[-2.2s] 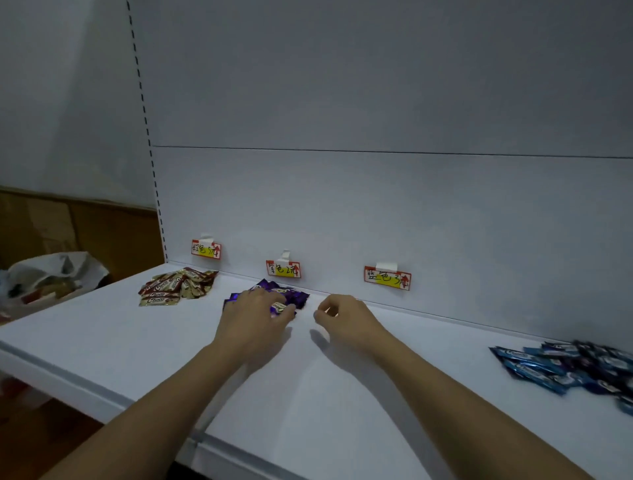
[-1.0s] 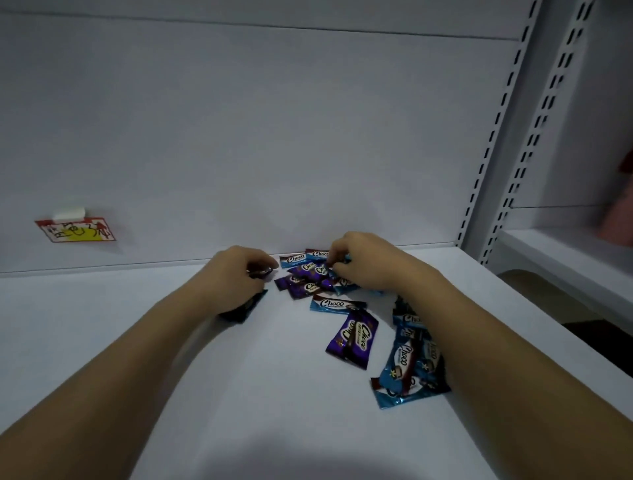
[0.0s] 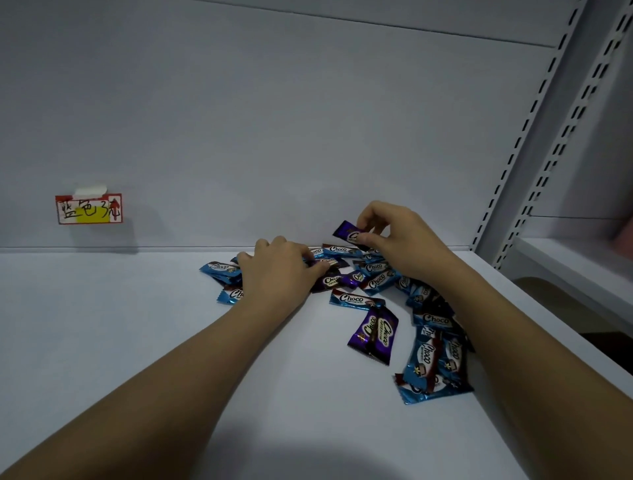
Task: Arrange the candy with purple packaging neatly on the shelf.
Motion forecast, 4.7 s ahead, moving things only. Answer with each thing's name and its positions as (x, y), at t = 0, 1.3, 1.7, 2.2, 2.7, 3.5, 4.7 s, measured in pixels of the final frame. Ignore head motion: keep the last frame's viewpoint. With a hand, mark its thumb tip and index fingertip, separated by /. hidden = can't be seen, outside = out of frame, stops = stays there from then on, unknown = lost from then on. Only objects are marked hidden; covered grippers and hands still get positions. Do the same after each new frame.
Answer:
bunch of purple candy bars: (326, 282) (310, 270) (311, 243) (307, 225) (160, 251) outside hidden
bunch of purple candy bars: (352, 235) (339, 272) (349, 229) (338, 236) (233, 253) outside hidden
left hand: (329, 255)/(310, 254) (315, 269)/(312, 259) (309, 244)/(311, 233) (308, 232)/(302, 222) (162, 259)/(162, 250) outside (140, 245)/(140, 231)
right hand: (357, 233)/(357, 229) (340, 274)/(340, 268) (348, 231)/(348, 227) (336, 244)/(336, 235) (232, 266)/(235, 264) outside (150, 255)/(166, 257)

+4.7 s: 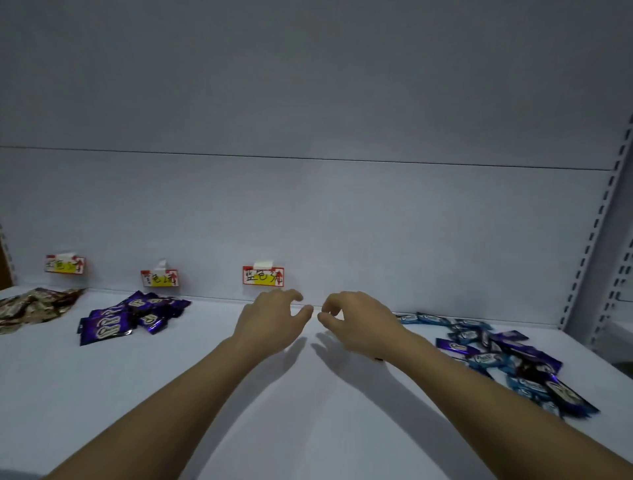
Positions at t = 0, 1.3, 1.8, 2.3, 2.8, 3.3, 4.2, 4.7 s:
bunch of purple candy bars: hidden (410, 309) (488, 363) (500, 395) (499, 383) (454, 333) (377, 316) (195, 321)
bunch of purple candy bars: (457, 347) (445, 340) (489, 316) (514, 333) (505, 343) (502, 339) (412, 313) (247, 322)
left hand: (311, 302)/(304, 293) (407, 304)/(409, 302) (485, 370)/(479, 366) (502, 390)/(504, 380) (503, 380)/(501, 372) (457, 330)/(456, 324) (377, 322)/(379, 312) (196, 328)/(194, 313)
right hand: (320, 309)/(322, 312) (447, 343)/(447, 335) (485, 313)/(483, 308) (514, 330)/(514, 325) (502, 341)/(506, 340) (495, 338)/(500, 329) (415, 315)/(410, 303) (245, 323)/(245, 311)

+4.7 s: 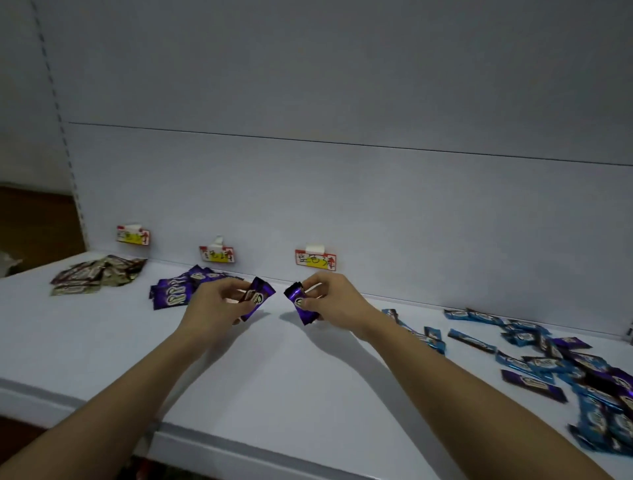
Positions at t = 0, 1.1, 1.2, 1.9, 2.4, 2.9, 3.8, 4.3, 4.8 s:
bunch of purple candy bars: (534, 385) (534, 385) (534, 385) (534, 385) (534, 382) (541, 348) (583, 352) (459, 298) (478, 310)
bunch of purple candy bars: hidden hidden hidden hidden (618, 379) (632, 358) (630, 401) (609, 365) (562, 333)
left hand: (256, 303)/(255, 289) (227, 282)/(228, 279) (263, 288)/(259, 281) (526, 320)/(534, 319) (545, 388)/(544, 375) (550, 354)/(545, 343) (594, 367)/(577, 331) (470, 297)/(463, 289) (483, 310)/(478, 300)
right hand: (301, 303)/(300, 292) (247, 286)/(243, 291) (275, 299)/(268, 305) (599, 341)/(589, 339) (613, 361)/(622, 367) outside (616, 396)/outside (601, 361)/(597, 346) (565, 337)/(555, 322)

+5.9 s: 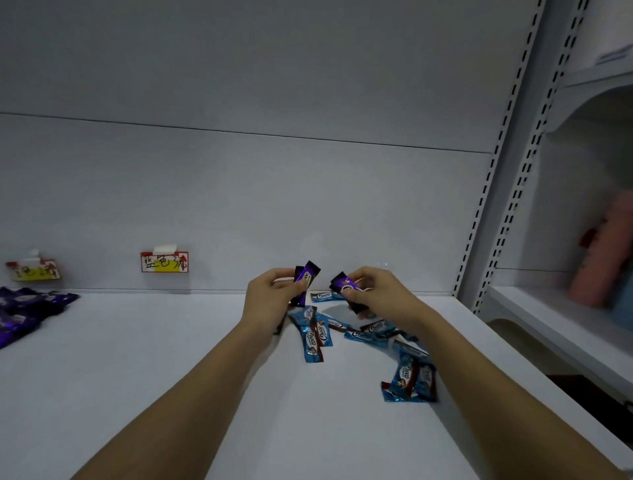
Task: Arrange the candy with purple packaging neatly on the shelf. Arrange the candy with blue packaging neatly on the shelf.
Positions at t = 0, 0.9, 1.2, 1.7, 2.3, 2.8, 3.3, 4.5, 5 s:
bunch of purple candy bars: (305, 281) outside outside hidden hidden hidden hidden hidden hidden
bunch of purple candy bars: (349, 292) outside outside hidden hidden hidden hidden hidden hidden
bunch of blue candy bars: hidden hidden hidden hidden hidden hidden (287, 328) (293, 312) (307, 326)
blue Choco candy bar: hidden hidden hidden hidden hidden hidden (352, 319) (375, 364) (333, 292)
left hand: (306, 282)/(303, 274) outside outside (7, 315)/(11, 315) (290, 331)/(271, 300) (341, 340)/(312, 294) (295, 325)/(288, 312) (297, 311)/(296, 306) (314, 327)/(324, 326)
right hand: (343, 288)/(345, 284) outside outside (26, 311)/(39, 308) (322, 317)/(327, 305) (332, 314)/(354, 298) (335, 304)/(326, 305) (375, 370)/(377, 357) (329, 300)/(333, 290)

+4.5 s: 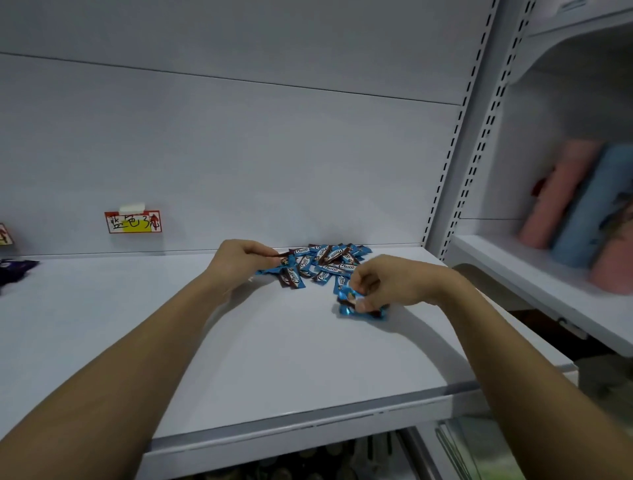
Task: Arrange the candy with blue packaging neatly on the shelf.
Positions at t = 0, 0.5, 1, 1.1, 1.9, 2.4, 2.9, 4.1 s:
bunch of blue candy bars: (274, 265) (288, 280) (289, 275) (287, 265) (114, 269) (143, 265) (110, 271) (110, 271)
blue Choco candy bar: (356, 301) (313, 244) (315, 249) (315, 247) (164, 262) (155, 261) hidden (159, 259)
left hand: (279, 263)/(277, 258) (296, 278)/(306, 277) (290, 270)/(284, 264) (283, 261)/(281, 258) (104, 268)/(95, 257) (128, 260)/(121, 245) (188, 243)/(187, 238) (273, 285)/(280, 276)
right hand: (355, 309)/(356, 298) (308, 252)/(312, 243) (317, 251)/(312, 247) (317, 250)/(313, 243) (173, 262)/(162, 256) (164, 252)/(161, 245) (222, 244)/(224, 253) (307, 250)/(304, 249)

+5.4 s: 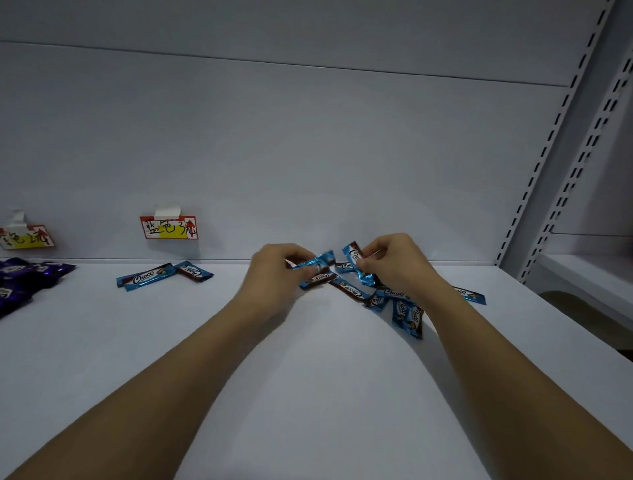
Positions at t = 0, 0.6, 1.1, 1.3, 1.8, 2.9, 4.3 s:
bunch of blue candy bars: (314, 264) (282, 258) (289, 253) (289, 251) (203, 269) hidden (142, 284)
bunch of blue candy bars: (359, 264) (345, 290) (349, 273) (352, 267) (280, 271) (185, 275) (185, 275)
blue Choco candy bar: (468, 295) (468, 295) (468, 295) (468, 295) (468, 295) (468, 295) (393, 273)
left hand: (317, 265)/(318, 259) (285, 255)/(281, 249) (281, 265)/(284, 250) (282, 263)/(283, 247) (201, 279)/(202, 263) (167, 259)/(169, 252) (323, 279)/(323, 270)
right hand: (356, 261)/(358, 256) (341, 288)/(353, 288) (350, 272)/(351, 269) (354, 268)/(352, 262) (288, 274)/(283, 265) (210, 263)/(212, 267) (398, 277)/(400, 272)

